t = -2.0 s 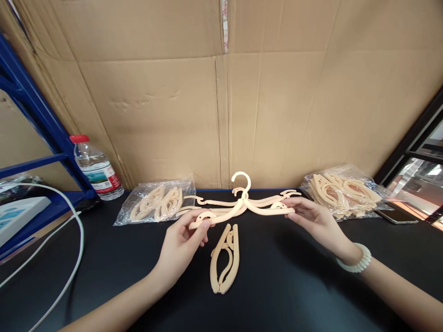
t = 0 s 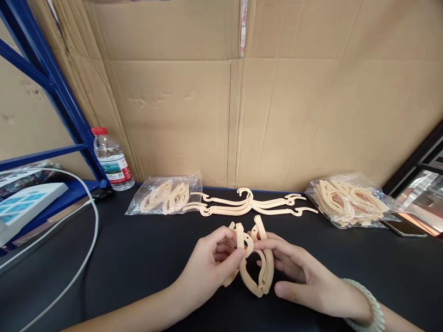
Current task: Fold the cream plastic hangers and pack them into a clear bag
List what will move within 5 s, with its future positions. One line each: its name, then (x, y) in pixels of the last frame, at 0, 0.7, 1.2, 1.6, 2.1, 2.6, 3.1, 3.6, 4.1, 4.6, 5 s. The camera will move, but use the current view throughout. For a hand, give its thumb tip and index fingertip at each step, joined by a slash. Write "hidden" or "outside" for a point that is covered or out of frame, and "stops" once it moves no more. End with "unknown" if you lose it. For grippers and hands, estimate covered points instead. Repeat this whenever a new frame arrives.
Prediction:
cream plastic folding hanger: (230, 261) (230, 261) (230, 261) (230, 261) (231, 253) (233, 254) (235, 248) (236, 250) (234, 254) stops
cream plastic folding hanger: (255, 258) (253, 267) (254, 268) (262, 268) (268, 260) (264, 259) (262, 250) stops
left hand: (251, 249)/(243, 251) (246, 249)/(242, 247) (246, 249)/(242, 248) (249, 253)/(247, 248) (237, 259)/(247, 239) (224, 293)/(245, 258) (229, 284)/(245, 253) (229, 268)/(241, 246) (211, 219)/(215, 219) (197, 210)/(199, 210) (208, 223)/(214, 218)
right hand: (277, 290)/(255, 248) (283, 301)/(254, 247) (286, 309)/(256, 244) (287, 314)/(256, 240) (267, 274)/(255, 234) (270, 296)/(254, 253) (268, 278)/(255, 251) (281, 239)/(271, 230) (307, 208)/(300, 206) (299, 216)/(289, 206) (294, 219)/(285, 209)

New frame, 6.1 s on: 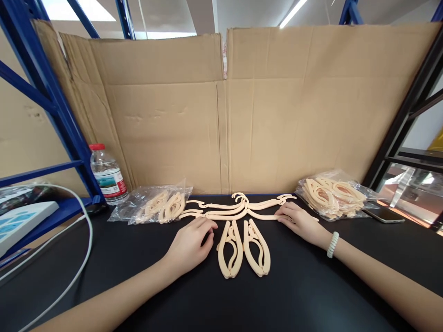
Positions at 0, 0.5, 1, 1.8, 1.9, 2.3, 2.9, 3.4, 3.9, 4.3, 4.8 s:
cream plastic folding hanger: (246, 212) (245, 207) (259, 187) (241, 209) (241, 210) (242, 211) (243, 213) (242, 211) (243, 214) (244, 216) (250, 259)
left hand: (209, 235)/(215, 235) (206, 236)/(213, 232) (204, 223)/(203, 206) (215, 235)/(214, 209) (214, 233)/(219, 219) (213, 231)/(219, 219) (213, 231)/(218, 222) (213, 230)/(215, 222) (212, 222)/(210, 211) (213, 222)/(208, 209) (231, 242)/(226, 244)
right hand: (279, 219)/(276, 222) (279, 213)/(277, 216) (288, 208)/(283, 205) (279, 222)/(273, 220) (280, 223)/(272, 218) (289, 214)/(281, 211) (292, 218)/(278, 218) (287, 221)/(276, 220) (284, 223)/(283, 220) (290, 217)/(286, 208) (276, 231)/(278, 229)

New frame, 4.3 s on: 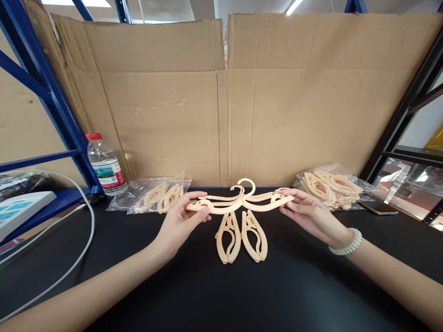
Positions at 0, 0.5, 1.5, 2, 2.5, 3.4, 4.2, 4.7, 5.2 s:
cream plastic folding hanger: (228, 238) (228, 238) (228, 238) (228, 238) (228, 238) (228, 238) (240, 224) (243, 216) (245, 217)
cream plastic folding hanger: (254, 236) (254, 236) (254, 236) (254, 236) (254, 236) (254, 236) (262, 221) (264, 215) (268, 217)
cream plastic folding hanger: (242, 202) (247, 241) (245, 251) (242, 261) (240, 270) (207, 240) (218, 223) (224, 218) (225, 221)
left hand: (212, 206)/(207, 195) (229, 224)/(224, 227) (238, 232)/(234, 234) (238, 238)/(232, 232) (242, 241)/(237, 243) (209, 218)/(206, 212) (241, 293)/(244, 235) (227, 275)/(240, 237) (220, 235)/(231, 224)
right hand: (288, 202)/(284, 195) (273, 215)/(275, 215) (264, 288)/(241, 241) (267, 298)/(243, 234) (271, 315)/(242, 240) (272, 235)/(258, 219) (257, 294)/(242, 237) (261, 270)/(247, 226) (271, 224)/(260, 215)

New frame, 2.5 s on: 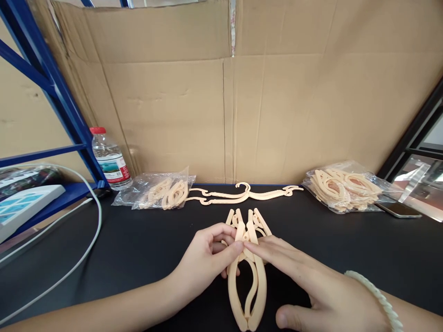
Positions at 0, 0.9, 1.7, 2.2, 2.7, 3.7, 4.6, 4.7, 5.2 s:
cream plastic folding hanger: (234, 234) (234, 234) (246, 223) (250, 215) stops
cream plastic folding hanger: (262, 232) (262, 232) (270, 220) (270, 213) (275, 214) stops
cream plastic folding hanger: (247, 275) (210, 238) (224, 219) (229, 215) stops
cream plastic folding hanger: (248, 196) (248, 196) (248, 196) (248, 196) (248, 196) (249, 195) (251, 187) (254, 183) (263, 179)
left hand: (250, 244)/(243, 245) (213, 216)/(210, 209) (248, 297)/(250, 235) (233, 277)/(246, 237) (225, 234)/(236, 223) (215, 203)/(218, 200) (216, 203)/(222, 199) (215, 202)/(219, 199) (215, 196)/(215, 199)
right hand: (281, 327)/(250, 244) (281, 237)/(265, 219) (265, 300)/(248, 238) (269, 274)/(253, 226) (280, 225)/(268, 215) (282, 197)/(276, 195) (284, 191)/(285, 195) (288, 188)/(288, 191) (302, 186)/(302, 188)

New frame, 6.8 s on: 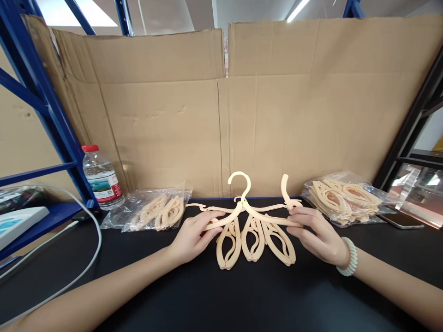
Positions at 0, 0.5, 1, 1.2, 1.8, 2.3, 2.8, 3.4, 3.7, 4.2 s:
cream plastic folding hanger: (243, 205) (243, 205) (243, 204) (247, 209) (258, 262) (258, 266) (260, 266) (258, 276) (255, 280) (214, 237)
left hand: (219, 227)/(225, 214) (219, 226)/(225, 215) (219, 224)/(222, 213) (218, 213)/(210, 210) (244, 241)/(233, 246) (248, 248)/(237, 252) (251, 252)/(247, 258) (256, 252)/(249, 257) (257, 257)/(252, 262) (224, 219)/(219, 217)
right hand: (294, 226)/(286, 230) (287, 225)/(278, 225) (285, 218)/(277, 209) (287, 212)/(282, 203) (277, 245)/(280, 243) (265, 260)/(270, 260) (264, 262)/(269, 257) (265, 264)/(252, 256) (261, 277)/(254, 275) (285, 215)/(274, 220)

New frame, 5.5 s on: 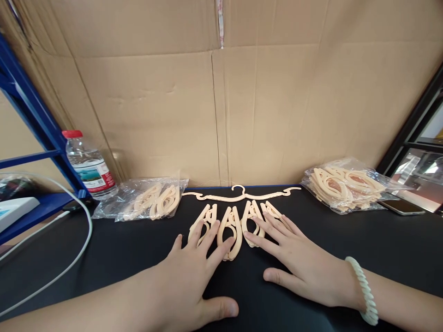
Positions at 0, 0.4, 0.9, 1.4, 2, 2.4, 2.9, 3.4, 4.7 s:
cream plastic folding hanger: (230, 233) (235, 233) (239, 230) (238, 224) stops
cream plastic folding hanger: (203, 229) (211, 223) (215, 218) (216, 213) stops
cream plastic folding hanger: (244, 196) (244, 196) (244, 196) (244, 196) (244, 196) (250, 197) (254, 181) (247, 215) (239, 210)
left hand: (239, 306)/(233, 239) (242, 298)/(239, 240) (241, 283)/(246, 235) (233, 243)/(238, 216) (220, 217)/(224, 212) (220, 218)/(224, 218) (216, 227)/(218, 229) (192, 212)/(183, 197) (205, 239)/(210, 224)

